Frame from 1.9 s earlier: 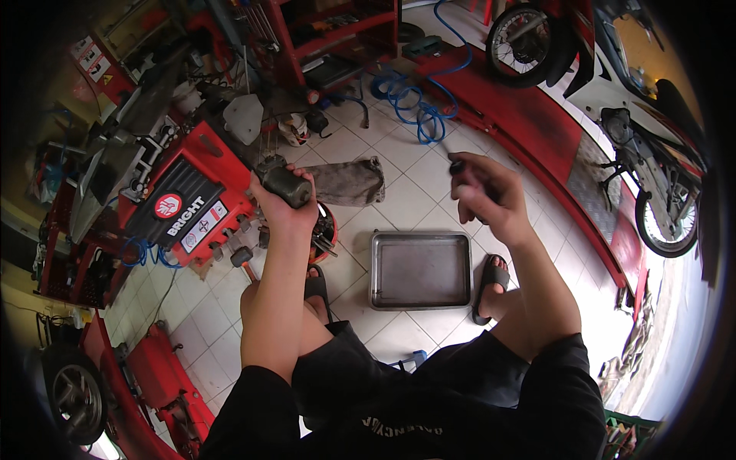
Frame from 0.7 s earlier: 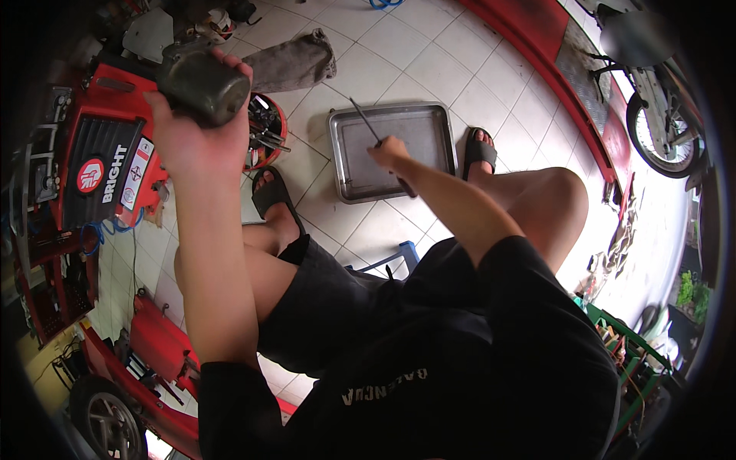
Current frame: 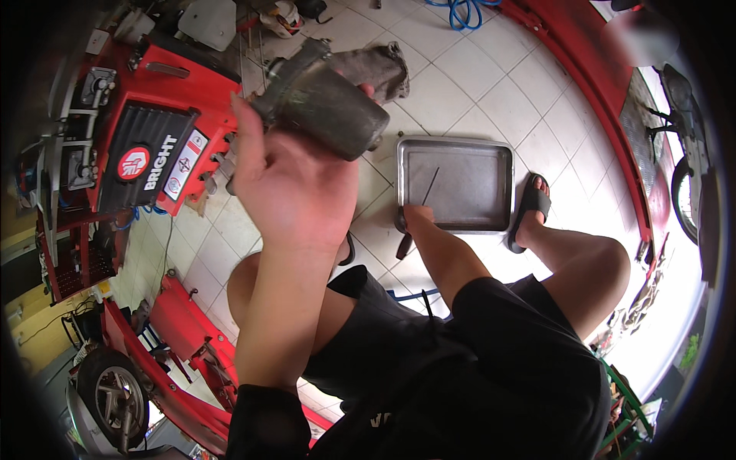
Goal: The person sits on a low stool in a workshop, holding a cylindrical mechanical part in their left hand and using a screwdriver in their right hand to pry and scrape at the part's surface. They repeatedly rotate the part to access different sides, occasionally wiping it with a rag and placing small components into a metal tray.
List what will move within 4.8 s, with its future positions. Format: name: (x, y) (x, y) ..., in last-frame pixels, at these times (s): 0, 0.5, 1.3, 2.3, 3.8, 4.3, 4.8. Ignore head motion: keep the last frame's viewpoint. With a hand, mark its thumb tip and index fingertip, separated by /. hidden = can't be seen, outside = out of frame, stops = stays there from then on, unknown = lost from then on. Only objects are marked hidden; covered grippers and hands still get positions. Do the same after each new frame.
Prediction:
dark cylindrical starter motor: (321, 103) (418, 127) (468, 164) (476, 183) (474, 182) (472, 178) (475, 184)
long red-handled screwdriver: (417, 215) (491, 160) (558, 165) (554, 197) (540, 170) stops
left hand: (233, 103)/(311, 64) (299, 92)/(389, 75) (433, 119)/(450, 107) (451, 150)/(451, 114) (434, 136)/(467, 140) (433, 132)/(459, 133) (447, 138)/(462, 134)
right hand: (409, 209)/(412, 214) (466, 161)/(470, 164) (500, 172)/(498, 160) (496, 178)/(498, 169) (493, 176)/(505, 167) (488, 165)/(501, 160) (491, 173)/(503, 168)

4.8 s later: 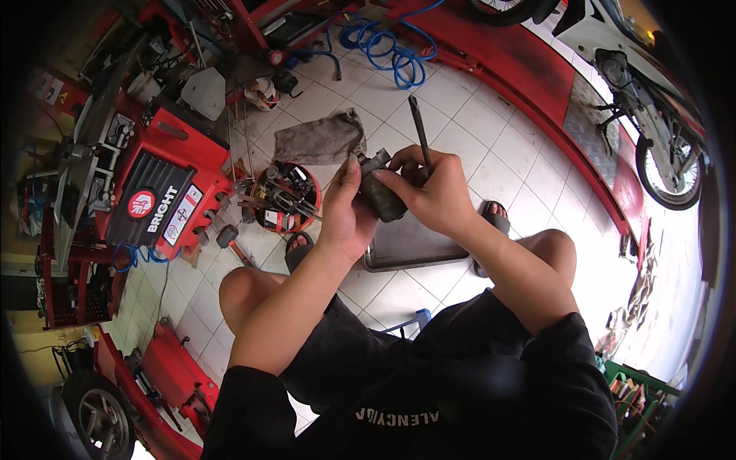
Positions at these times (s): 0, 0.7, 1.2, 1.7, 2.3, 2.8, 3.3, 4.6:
dark cylindrical starter motor: (378, 189) (314, 166) (320, 170) (319, 170) (327, 173) (328, 175) (335, 179) (348, 184)
long red-handled screwdriver: (427, 164) (388, 201) (390, 204) (390, 204) (389, 217) (389, 218) (389, 229) (400, 231)
left hand: (349, 160)/(367, 158) (275, 134)/(313, 140) (281, 134)/(312, 140) (284, 134)/(312, 140) (298, 133)/(313, 140) (306, 134)/(313, 143) (324, 137)/(326, 145) (341, 140)/(339, 148)
right hand: (383, 176)/(399, 173) (395, 202)/(397, 201) (390, 209)/(392, 201) (391, 209)/(394, 202) (384, 216)/(391, 220) (382, 214)/(388, 217) (380, 230)/(381, 222) (385, 215)/(381, 204)

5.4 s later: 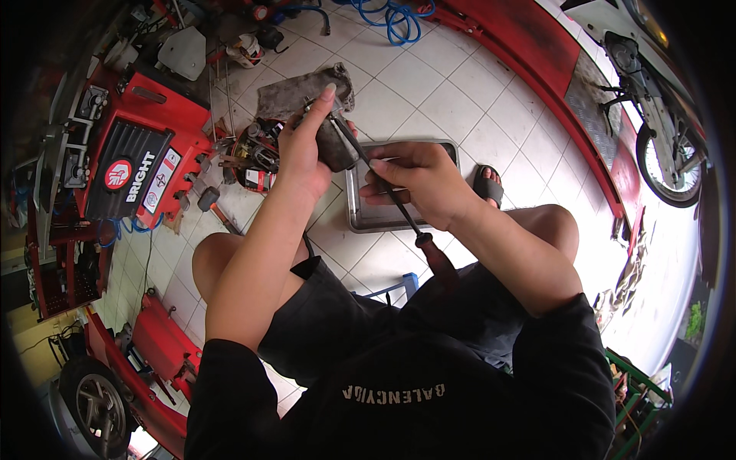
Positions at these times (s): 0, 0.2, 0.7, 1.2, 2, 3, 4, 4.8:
dark cylindrical starter motor: (333, 140) (335, 142) (363, 187) (344, 170) (322, 146) (328, 142) (349, 154) (290, 121)
long red-handled screwdriver: (390, 192) (392, 195) (386, 256) (380, 251) (380, 206) (391, 186) (400, 206) (379, 146)
left hand: (327, 92)/(330, 103) (328, 94)/(331, 105) (374, 141)/(370, 152) (344, 126)/(347, 139) (314, 99)/(319, 111) (312, 97)/(315, 107) (324, 115)/(347, 133) (246, 97)/(275, 105)
right hand: (376, 164)/(370, 162) (376, 165)/(368, 165) (369, 230)/(373, 222) (369, 258)/(377, 240) (371, 193)/(367, 186) (378, 182)/(377, 173) (380, 179)/(371, 187) (414, 187)/(416, 131)

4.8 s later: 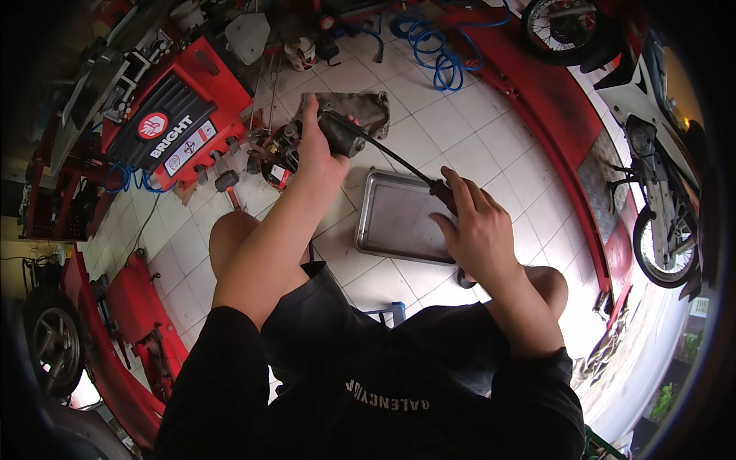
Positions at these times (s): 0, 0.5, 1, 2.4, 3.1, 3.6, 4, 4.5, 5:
dark cylindrical starter motor: (339, 132) (333, 132) (335, 136) (324, 124) (333, 129) (350, 125) (356, 165) (359, 170) (361, 144)
long red-handled screwdriver: (416, 174) (403, 192) (405, 190) (390, 231) (381, 233) (455, 163) (458, 158) (467, 157) (451, 159)
left hand: (308, 98)/(330, 114) (306, 108)/(328, 111) (309, 109)/(331, 115) (294, 79)/(319, 93) (314, 86)/(325, 103) (314, 89)/(359, 86) (354, 129)/(356, 136) (345, 132)/(378, 155) (353, 116)/(370, 120)
right hand: (436, 215)/(450, 168) (421, 224)/(420, 198) (428, 218)/(420, 215) (381, 235)/(390, 235) (370, 220)/(375, 228) (436, 152)/(438, 163) (442, 143)/(438, 152) (451, 138)/(449, 146) (437, 145)/(434, 155)

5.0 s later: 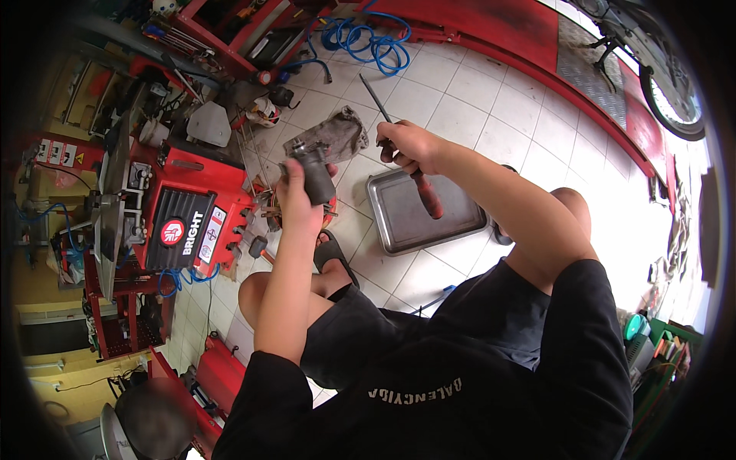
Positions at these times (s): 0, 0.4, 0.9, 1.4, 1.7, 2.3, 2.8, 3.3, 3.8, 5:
dark cylindrical starter motor: (312, 174) (311, 182) (328, 188) (336, 191) (332, 188) (331, 189) (330, 190) (330, 192) (319, 190) (303, 184)
long red-handled screwdriver: (399, 139) (386, 146) (378, 154) (375, 158) (378, 153) (374, 155) (380, 160) (370, 165) (379, 164) (378, 200)
left hand: (288, 157)/(311, 149) (291, 174)/(314, 162) (300, 170)/(336, 169) (303, 172)/(338, 159) (296, 176)/(330, 161) (293, 179)/(331, 158) (286, 184)/(328, 161) (290, 185)/(329, 163) (281, 183)/(315, 168) (265, 184)/(296, 167)
right hand: (378, 135)/(382, 145) (358, 150)/(367, 161) (341, 178)/(346, 168) (338, 181)/(343, 173) (340, 176)/(345, 167) (335, 176)/(339, 168) (334, 181)/(341, 175) (336, 178)/(344, 172) (343, 175)/(356, 160) (358, 197)/(358, 196)

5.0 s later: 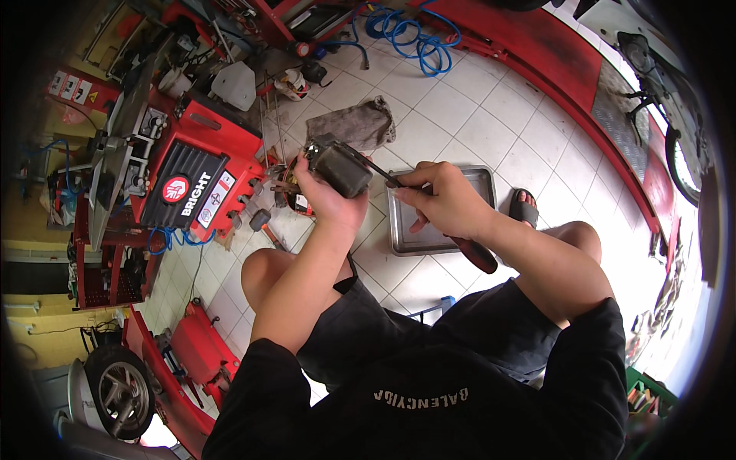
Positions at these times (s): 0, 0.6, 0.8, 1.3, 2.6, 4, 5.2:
dark cylindrical starter motor: (338, 166) (338, 165) (339, 164) (346, 166) (358, 168) (341, 161) (349, 163)
long red-handled screwdriver: (419, 200) (420, 200) (421, 200) (416, 213) (429, 214) (431, 196) (431, 207)
left hand: (298, 157)/(335, 146) (302, 155)/(337, 147) (299, 154)/(335, 145) (306, 154)/(340, 143) (316, 155)/(348, 142) (303, 152)/(341, 142) (310, 152)/(346, 143)
right hand: (400, 192)/(397, 190) (402, 198)/(401, 197) (401, 197)/(402, 196) (402, 192)/(395, 196) (405, 190)/(403, 186) (412, 184)/(419, 210) (402, 195)/(410, 222)

